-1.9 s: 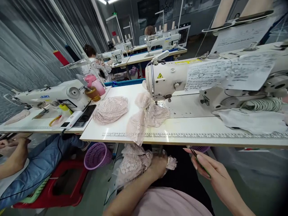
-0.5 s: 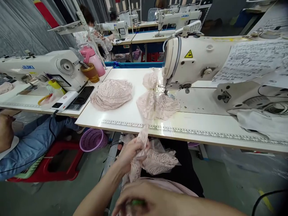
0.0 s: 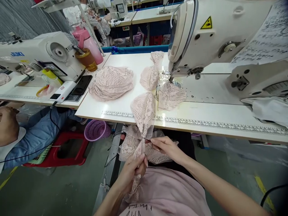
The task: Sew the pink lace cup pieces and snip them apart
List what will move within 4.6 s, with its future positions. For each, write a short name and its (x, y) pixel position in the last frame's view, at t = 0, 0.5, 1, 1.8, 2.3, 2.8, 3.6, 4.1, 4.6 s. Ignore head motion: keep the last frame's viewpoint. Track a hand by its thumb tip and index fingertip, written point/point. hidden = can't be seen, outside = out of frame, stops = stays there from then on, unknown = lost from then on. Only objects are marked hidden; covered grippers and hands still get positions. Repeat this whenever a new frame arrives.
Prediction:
green-handled thread snips: (152, 144) (146, 141) (127, 187) (146, 134) (151, 135) (125, 180) (147, 138) (150, 137) hidden
chain of sewn pink lace cups: (144, 109) (145, 108) (147, 105) (146, 103) (148, 99) (143, 105) (143, 107) (144, 105) (143, 109)
bunch of pink lace cups: (134, 159) (134, 160) (132, 154) (132, 161) (131, 159) (132, 150) (132, 161) (131, 160) (127, 158)
left hand: (143, 153)/(145, 166) (138, 152)/(141, 161) (138, 133)/(150, 139) (138, 156)/(137, 162) (133, 154)/(135, 153) (136, 132)/(145, 142) (136, 159)/(136, 168) (133, 151)/(133, 154) (138, 134)/(144, 134)
right hand: (151, 138)/(154, 151) (147, 141)/(145, 145) (132, 181)/(131, 182) (147, 134)/(147, 143) (145, 133)/(139, 123) (123, 189)/(118, 185) (146, 137)/(143, 144) (145, 137)/(139, 130) (127, 189)/(127, 187)

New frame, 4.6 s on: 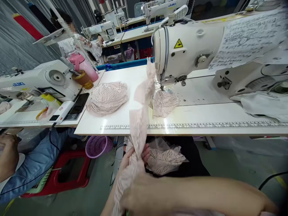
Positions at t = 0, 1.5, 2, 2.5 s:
green-handled thread snips: hidden (141, 121) outside (149, 145)
chain of sewn pink lace cups: (140, 120) (137, 110) (142, 114) (138, 115)
bunch of pink lace cups: (129, 174) (133, 172) (136, 171) (134, 180)
left hand: (138, 145)/(144, 145) (131, 160)/(132, 156) (134, 145)/(145, 149) (137, 178)/(133, 187)
right hand: (132, 210)/(132, 208) (149, 121)/(142, 119) outside (148, 145)/(145, 148)

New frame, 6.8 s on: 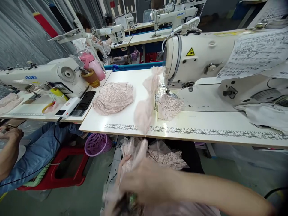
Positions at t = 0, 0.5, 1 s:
green-handled thread snips: (130, 200) (140, 169) (147, 147)
bunch of pink lace cups: hidden (129, 175) (130, 185)

